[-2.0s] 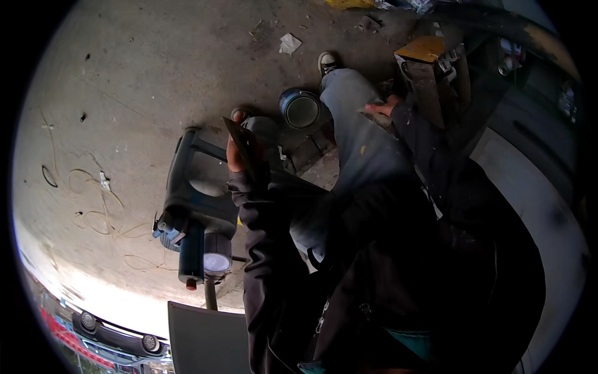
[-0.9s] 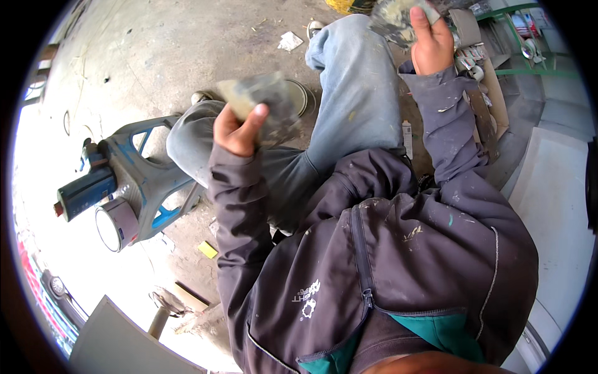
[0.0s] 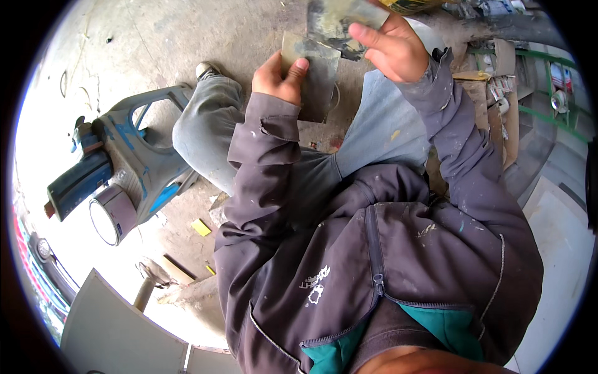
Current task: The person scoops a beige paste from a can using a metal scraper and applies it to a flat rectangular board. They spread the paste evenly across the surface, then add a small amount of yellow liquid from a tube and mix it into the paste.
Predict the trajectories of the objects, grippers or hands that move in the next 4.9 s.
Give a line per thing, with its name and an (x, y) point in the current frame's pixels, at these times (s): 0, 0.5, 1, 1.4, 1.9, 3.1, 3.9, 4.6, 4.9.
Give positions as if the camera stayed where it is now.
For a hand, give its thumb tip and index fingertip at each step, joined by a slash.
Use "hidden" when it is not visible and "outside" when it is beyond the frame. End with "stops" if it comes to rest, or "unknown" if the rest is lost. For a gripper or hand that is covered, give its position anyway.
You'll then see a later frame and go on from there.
flat rectangular metal mixing plate: (312, 77) (311, 75) (339, 95) (364, 99) (363, 112) (339, 93) (301, 75) (298, 70) (291, 77)
stained metal scraper blade: (344, 24) (337, 27) (391, 23) (357, 34) (380, 53) (381, 72) (330, 48) (331, 52) (327, 45)
left hand: (304, 59)/(300, 54) (305, 55)/(303, 52) (329, 70)/(339, 68) (354, 69)/(361, 68) (366, 92)/(363, 94) (333, 73)/(342, 70) (294, 62)/(289, 57) (292, 59)/(288, 57) (285, 62)/(278, 61)
right hand: (357, 28)/(332, 2) (343, 35)/(321, 5) (387, 6)/outside (358, 31)/(326, 28) (366, 19)/(329, 19) (376, 61)/(355, 75) (357, 54)/(329, 42) (344, 53)/(321, 44) (357, 48)/(329, 38)

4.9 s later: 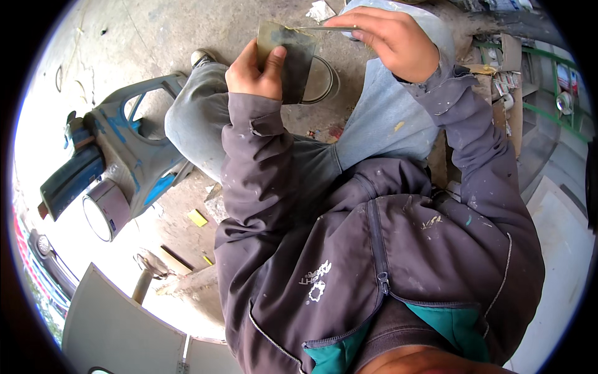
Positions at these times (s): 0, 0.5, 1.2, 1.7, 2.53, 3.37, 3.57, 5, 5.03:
flat rectangular metal mixing plate: (287, 63) (271, 58) (300, 57) (293, 55) (313, 71) (293, 43) (305, 50) (197, 59) (195, 63)
stained metal scraper blade: (325, 28) (312, 20) (342, 24) (341, 37) (378, 44) (343, 34) (344, 31) (232, 43) (230, 46)
left hand: (280, 47)/(272, 46) (265, 40)/(259, 43) (291, 42)/(291, 32) (281, 38)/(283, 33) (306, 55)/(309, 48) (305, 48)/(297, 34) (319, 57)/(311, 41) (177, 55)/(184, 49) (175, 57)/(182, 51)
right hand: (359, 31)/(328, 20) (350, 39)/(318, 17) (347, 29)/(327, 10) (349, 42)/(329, 23) (360, 24)/(342, 42) (356, 23)/(344, 8) (353, 17)/(343, 1) (320, 62)/(322, 54) (318, 65)/(320, 57)

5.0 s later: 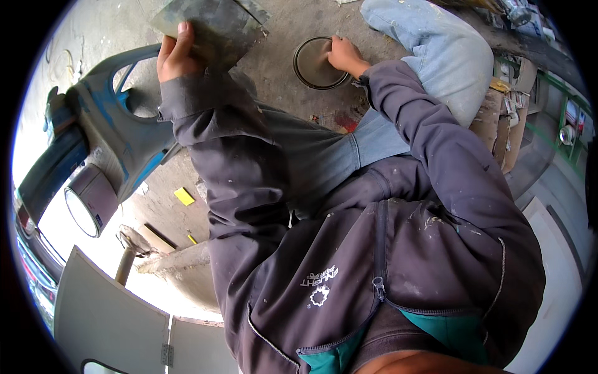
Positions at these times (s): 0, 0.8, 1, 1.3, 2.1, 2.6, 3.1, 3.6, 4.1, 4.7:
flat rectangular metal mixing plate: (207, 30) (217, 33) (223, 36) (221, 30) (227, 25) (240, 28) (267, 29) (234, 35) (237, 44) (237, 51)
stained metal scraper blade: (254, 15) (265, 21) (271, 25) (267, 19) (268, 27) (280, 19) (336, 11) (326, 62) (319, 66) (315, 59)
round metal can lid: (320, 63) (330, 16) (321, 33) stops
left hand: (183, 21)/(192, 14) (191, 25)/(199, 20) (195, 23)/(202, 17) (197, 23)/(204, 18) (204, 24)/(211, 20) (223, 22)/(228, 20) (253, 26)/(257, 18) (206, 34)/(216, 30) stops
right hand: (334, 48)/(338, 40) (350, 16)/(350, 19) (344, 30)/(344, 34) outside/(358, 4) (470, 98)/(483, 81) (466, 95)/(467, 88) (371, 16)/(365, 19) (329, 61)/(325, 55) (332, 68)/(323, 65) (327, 62)/(318, 58)

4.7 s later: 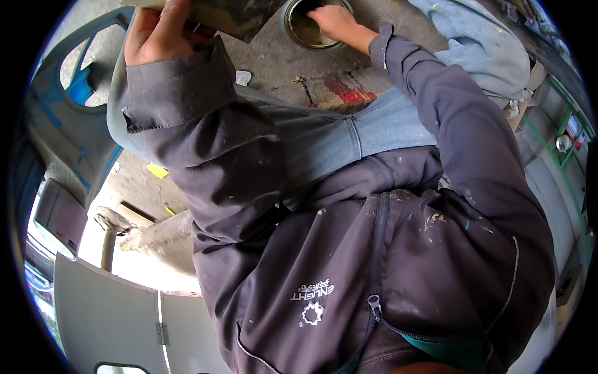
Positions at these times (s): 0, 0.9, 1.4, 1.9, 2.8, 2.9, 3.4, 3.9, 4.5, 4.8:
flat rectangular metal mixing plate: (210, 9) outside outside hidden hidden hidden hidden hidden hidden hidden
stained metal scraper blade: (306, 16) (356, 7) (540, 69) hidden hidden hidden hidden hidden hidden hidden
right hand: (321, 20)/(311, 15) (377, 6)/outside unknown

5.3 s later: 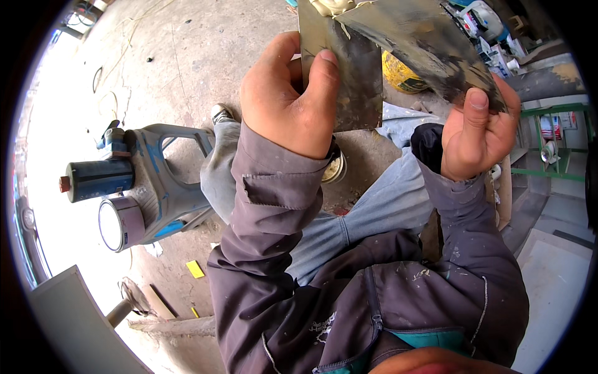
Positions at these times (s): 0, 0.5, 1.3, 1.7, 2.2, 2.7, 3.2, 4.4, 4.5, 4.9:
flat rectangular metal mixing plate: (342, 58) (282, 73) (272, 101) (265, 105) (289, 112) (362, 114) (341, 103) (327, 104) (331, 104) (332, 106)
stained metal scraper blade: (422, 47) (452, 54) (431, 200) (436, 200) (458, 147) (412, 86) (387, 87) (382, 71) (380, 71) (376, 99)
left hand: (328, 57)/(319, 46) (267, 70)/(264, 63) (265, 96)/(259, 93) (256, 103)/(251, 98) (283, 109)/(284, 102) (352, 117)/(352, 109) (324, 111)/(323, 105) (308, 110)/(310, 101) stops
right hand: (477, 94)/(488, 71) (498, 88)/(498, 66) (441, 206)/(440, 203) (446, 207)/(446, 205) (474, 169)/(473, 160) (449, 124)/(447, 96) (429, 117)/(420, 98) (403, 80)/(386, 75) (399, 83)/(382, 82) (384, 94)/(375, 97)

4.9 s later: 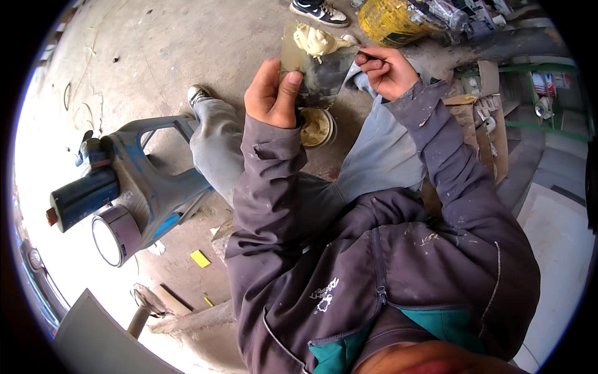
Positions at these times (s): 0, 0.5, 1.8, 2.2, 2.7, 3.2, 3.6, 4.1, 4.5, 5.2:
flat rectangular metal mixing plate: (317, 65) (316, 68) (266, 73) (268, 73) (249, 77) (239, 92) (247, 102) (236, 87) (255, 92) (333, 38)
stained metal scraper blade: (364, 54) (364, 57) (355, 41) (358, 49) (336, 71) (311, 129) (309, 132) (316, 113) (360, 81) (432, 22)
left hand: (296, 73)/(295, 64) (298, 73)/(302, 67) (252, 78)/(251, 67) (253, 77)/(254, 63) (230, 80)/(234, 65) (230, 94)/(228, 81) (241, 93)/(233, 81) (229, 86)/(223, 81) (250, 97)/(245, 88) (315, 58)/(304, 31)
right hand: (372, 48)/(362, 52) (367, 54)/(361, 59) (381, 43)/(374, 34) (377, 46)/(369, 32) (364, 59)/(357, 50) (315, 123)/(308, 121) (315, 131)/(309, 128) (325, 108)/(320, 103) (385, 81)/(372, 72) (476, 62)/(473, 37)

